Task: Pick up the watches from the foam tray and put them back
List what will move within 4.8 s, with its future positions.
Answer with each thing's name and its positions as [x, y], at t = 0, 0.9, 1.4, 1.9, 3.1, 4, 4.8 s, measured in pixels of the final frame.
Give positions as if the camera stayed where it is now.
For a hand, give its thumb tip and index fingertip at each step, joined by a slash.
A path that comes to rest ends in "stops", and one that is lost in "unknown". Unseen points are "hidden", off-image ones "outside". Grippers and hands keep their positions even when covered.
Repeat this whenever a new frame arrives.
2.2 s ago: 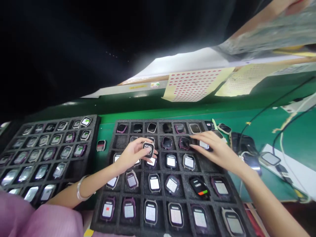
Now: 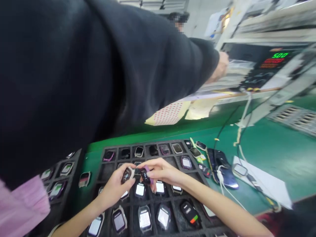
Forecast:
purple smartwatch: [145, 176] [149, 175] [147, 172] [147, 166] [156, 167] hidden [172, 165]
left hand: [136, 178]/[137, 167] [139, 178]/[138, 168] [134, 174]/[134, 163] [131, 169]/[134, 160] [136, 177]/[136, 164] [137, 174]/[137, 167] [117, 172]/[112, 169]
right hand: [149, 176]/[137, 168] [153, 180]/[141, 168] [149, 172]/[140, 164] [150, 165]/[141, 157] [157, 176]/[150, 159] [155, 170]/[149, 165] [150, 167]/[150, 166]

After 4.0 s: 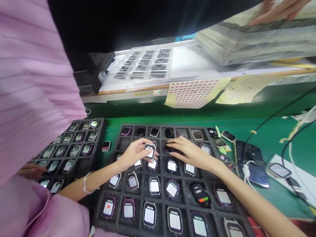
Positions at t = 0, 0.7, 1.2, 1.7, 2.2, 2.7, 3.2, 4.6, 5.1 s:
silver smartwatch: [150, 151] hidden hidden hidden hidden [125, 146] stops
purple smartwatch: [169, 147] [170, 146] [165, 155] [174, 148] [168, 152] [162, 149] [159, 152] [164, 156] [168, 160]
silver smartwatch: hidden [138, 145] [140, 149] [143, 155] [145, 151] [142, 148] hidden [143, 154] [142, 154]
left hand: [154, 150]/[154, 145] [134, 147]/[130, 144] unknown
right hand: [171, 152]/[165, 146] [166, 148]/[166, 148] [167, 163]/[159, 149] [186, 144]/[166, 144] [169, 143]/[160, 142] [164, 147]/[156, 139] [163, 150]/[153, 143] [171, 162]/[154, 147] [174, 164]/[155, 149]

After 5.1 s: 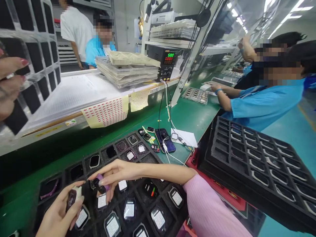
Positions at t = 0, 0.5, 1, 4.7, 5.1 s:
purple smartwatch: [100, 183] [101, 169] [100, 171] [100, 180] [100, 171]
silver smartwatch: [74, 198] [81, 186] [79, 187] [81, 194] [82, 187]
left hand: [88, 192]/[83, 181] [81, 187]/[83, 173] [80, 190]/[83, 174] [85, 188]/[86, 179] [81, 189]/[86, 173]
right hand: [104, 184]/[86, 181] [101, 172]/[92, 162] [97, 172]/[91, 162] [106, 180]/[91, 176] [100, 171]/[92, 161]

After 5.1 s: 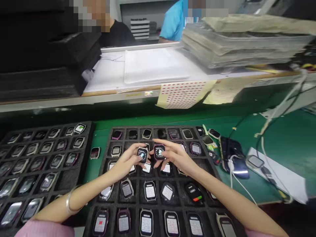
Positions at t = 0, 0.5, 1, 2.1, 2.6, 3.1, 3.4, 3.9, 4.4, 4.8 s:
purple smartwatch: [159, 151] [158, 150] [153, 160] [156, 157] [157, 157] [158, 157] [157, 158] [158, 152] stops
silver smartwatch: [142, 155] [140, 153] [138, 164] [138, 157] [138, 158] [136, 155] [136, 155] [141, 153] stops
left hand: [143, 156]/[146, 146] [144, 159]/[145, 146] [146, 164]/[143, 155] [143, 161]/[145, 151] [143, 161]/[145, 152] [141, 159]/[144, 150] [141, 159]/[144, 149] [142, 154]/[144, 144] [142, 154]/[146, 144] [142, 158]/[145, 145]
right hand: [160, 152]/[153, 138] [158, 153]/[152, 138] [164, 171]/[148, 151] [157, 159]/[147, 147] [157, 161]/[147, 149] [157, 160]/[148, 148] [157, 159]/[147, 147] [158, 153]/[151, 142] [157, 151]/[151, 141] [155, 159]/[150, 139]

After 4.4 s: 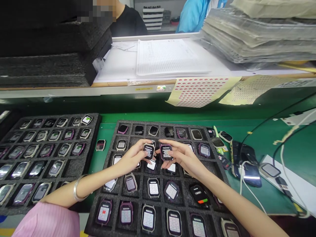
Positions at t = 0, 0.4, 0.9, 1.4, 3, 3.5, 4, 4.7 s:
silver smartwatch: [148, 151] [148, 151] [148, 151] [147, 151] hidden hidden [132, 151] [133, 153]
silver smartwatch: hidden hidden hidden hidden hidden [145, 155] [157, 150] [150, 156]
right hand: [166, 151]/[159, 139] [163, 159]/[159, 137] [166, 154]/[161, 138] [165, 152]/[160, 142] unknown

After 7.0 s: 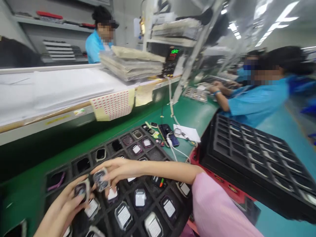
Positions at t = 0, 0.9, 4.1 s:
silver smartwatch: [101, 180] [96, 173] [106, 178]
right hand: [104, 182]/[88, 176] [97, 175]/[89, 163] [110, 181]/[95, 176]

